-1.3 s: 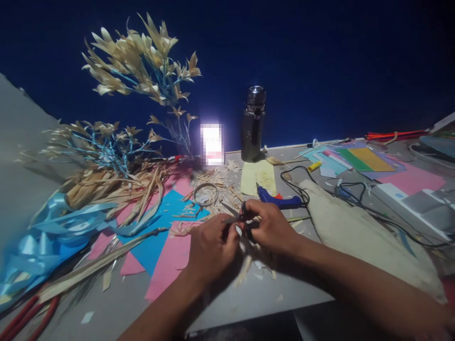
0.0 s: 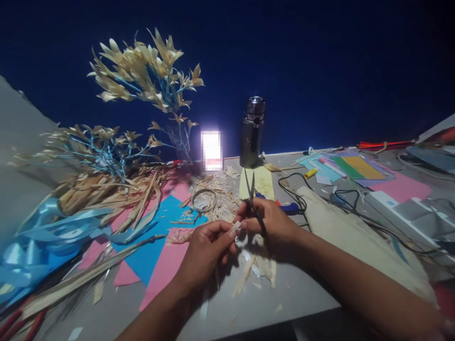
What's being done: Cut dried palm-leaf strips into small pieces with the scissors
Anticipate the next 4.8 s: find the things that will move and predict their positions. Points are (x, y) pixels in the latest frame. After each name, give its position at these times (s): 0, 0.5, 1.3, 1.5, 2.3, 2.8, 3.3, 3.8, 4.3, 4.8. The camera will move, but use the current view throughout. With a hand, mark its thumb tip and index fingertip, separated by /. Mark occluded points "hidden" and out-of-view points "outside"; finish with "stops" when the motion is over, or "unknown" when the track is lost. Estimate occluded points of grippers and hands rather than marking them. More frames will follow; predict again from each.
black-handled scissors: (252, 201) (250, 204) (258, 193) (252, 204) (259, 193) (255, 201) (229, 232) (230, 235) (231, 239) (232, 228)
small pale palm-leaf piece: (236, 227) (238, 232) (234, 236) (237, 236) (234, 228) (231, 229) (209, 221) (209, 223) stops
left hand: (240, 230)/(234, 240) (242, 237)/(234, 237) (236, 237)/(229, 243) (239, 236)/(231, 242) (229, 230)/(225, 239) (229, 231)/(226, 232) (207, 225)/(207, 224) (206, 226)/(205, 228) (205, 228)/(207, 224) (209, 228)/(204, 227)
right hand: (239, 225)/(240, 215) (237, 234)/(240, 223) (249, 217)/(248, 217) (239, 240)/(243, 227) (246, 220)/(245, 215) (237, 230)/(242, 220) (230, 265)/(241, 270) (233, 269)/(245, 271) (232, 269)/(249, 274) (231, 260)/(242, 261)

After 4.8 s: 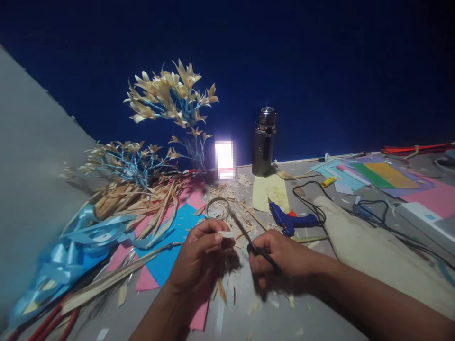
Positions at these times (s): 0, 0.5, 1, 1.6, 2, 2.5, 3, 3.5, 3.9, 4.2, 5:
black-handled scissors: (247, 239) (272, 211) (258, 220) (243, 243) (242, 244) (242, 245) (242, 245) (243, 245) (243, 245) (243, 245) (264, 218)
small pale palm-leaf piece: (227, 234) (251, 239) (244, 236) (236, 236) (235, 236) (233, 234) (231, 231) (232, 232) (233, 233) (233, 232) (240, 237)
left hand: (225, 237)/(221, 236) (247, 243)/(245, 243) (241, 235)/(235, 236) (239, 231)/(230, 233) (237, 232)/(227, 236) (237, 234)/(227, 239) (233, 235)/(225, 240) (235, 234)/(227, 240) (237, 235)/(228, 240) (236, 235)/(227, 241) (242, 249)/(234, 248)
right hand: (247, 272)/(258, 273) (252, 241)/(258, 230) (252, 230)/(249, 247) (234, 273)/(249, 289) (237, 275)/(247, 286) (237, 277)/(249, 289) (238, 277)/(251, 287) (237, 277)/(251, 285) (238, 275)/(250, 287) (238, 277)/(252, 289) (246, 249)/(251, 237)

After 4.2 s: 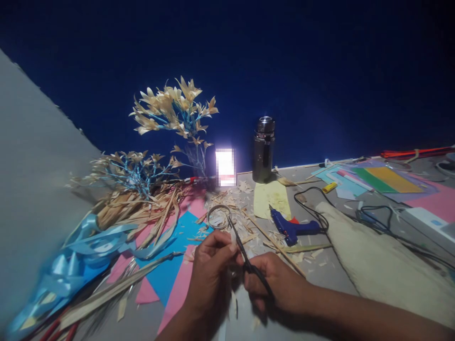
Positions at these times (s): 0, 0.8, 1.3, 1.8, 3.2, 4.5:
black-handled scissors: (245, 255) (265, 226) (269, 224) (271, 221) (245, 256) (256, 236)
small pale palm-leaf piece: (235, 242) (242, 247) (253, 253) (250, 255) (229, 242) (240, 248)
left hand: (238, 244)/(229, 250) (244, 259)/(236, 258) (252, 262)/(246, 260) (247, 262)/(243, 259) (236, 247)/(229, 253) (239, 256)/(233, 252)
right hand: (241, 289)/(255, 301) (248, 258)/(253, 246) (252, 257)/(259, 244) (254, 252)/(259, 242) (247, 288)/(261, 301) (249, 267)/(254, 263)

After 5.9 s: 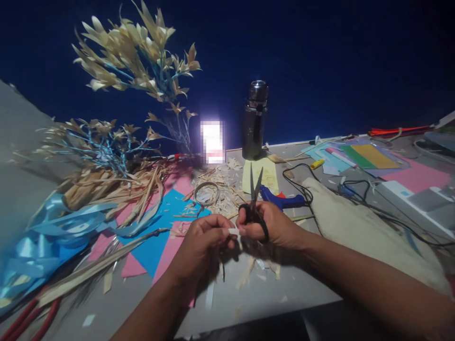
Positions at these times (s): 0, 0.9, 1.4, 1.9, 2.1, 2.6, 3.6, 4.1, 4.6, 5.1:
black-handled scissors: (253, 203) (266, 193) (278, 168) (241, 211) (240, 222) (259, 176) (256, 176) (247, 199) (236, 221) (225, 248)
small pale palm-leaf piece: (234, 231) (240, 224) (229, 151) hidden hidden hidden hidden hidden hidden hidden
long dried palm-leaf strip: (102, 262) (102, 262) (102, 262) (102, 262) (102, 262) (102, 262) (102, 262) (102, 262) (106, 256) (170, 211)
left hand: (230, 231)/(228, 234) (235, 217)/(230, 225) (234, 145)/(234, 150) unknown
right hand: (236, 236)/(241, 222) (243, 226)/(247, 215) (258, 182)/(263, 184) (244, 229)/(235, 231) (243, 236)/(254, 233) (254, 193)/(252, 190) (253, 189)/(253, 190) (247, 211)/(247, 210) (250, 231)/(243, 232) (242, 250)/(235, 243)

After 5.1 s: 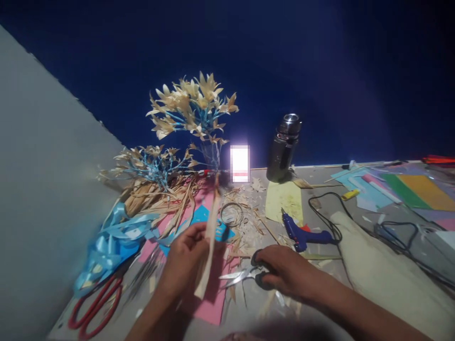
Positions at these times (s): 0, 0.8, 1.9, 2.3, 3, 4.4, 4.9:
black-handled scissors: (249, 273) (257, 256) (265, 258) (257, 258) hidden hidden hidden
long dried palm-leaf strip: (209, 242) (241, 231) (217, 275) (239, 266) (260, 260) (279, 250) (285, 245)
left hand: (212, 236)/(207, 228) (238, 228)/(234, 238) (227, 255)/(222, 266) (240, 242)/(238, 252) (259, 236)/(256, 241) (262, 219)/(265, 224) (272, 227)/(272, 234)
right hand: (265, 279)/(258, 270) (266, 268)/(268, 263) (260, 271)/(271, 274) (267, 266)/(267, 255) (262, 262)/(265, 261) (281, 229)/(280, 244) (289, 223)/(286, 237)

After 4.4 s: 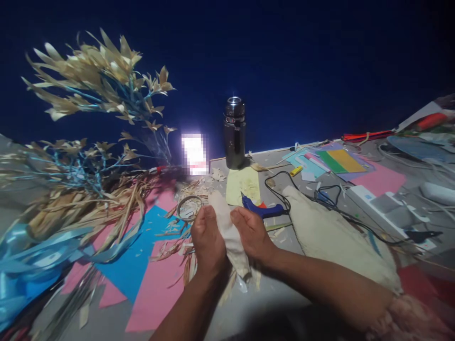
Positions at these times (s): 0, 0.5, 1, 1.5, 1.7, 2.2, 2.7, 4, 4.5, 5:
long dried palm-leaf strip: (230, 233) (236, 227) (235, 224) (233, 226) (230, 225) (227, 250) (225, 254) (239, 229) (231, 231) (232, 236)
left hand: (211, 206)/(219, 212) (222, 212)/(225, 220) (235, 223)/(234, 227) (225, 221)/(230, 229) (224, 221)/(225, 225) (226, 241)/(226, 251) (218, 242)/(216, 254) (221, 229)/(228, 221) (227, 227)/(223, 237) (229, 228)/(225, 233)
right hand: (231, 212)/(234, 228) (239, 204)/(240, 220) (236, 205)/(238, 218) (233, 210)/(237, 223) (231, 214)/(241, 228) (220, 233)/(230, 240) (219, 243)/(229, 251) (235, 213)/(246, 223) (228, 222)/(233, 233) (227, 231)/(231, 235)

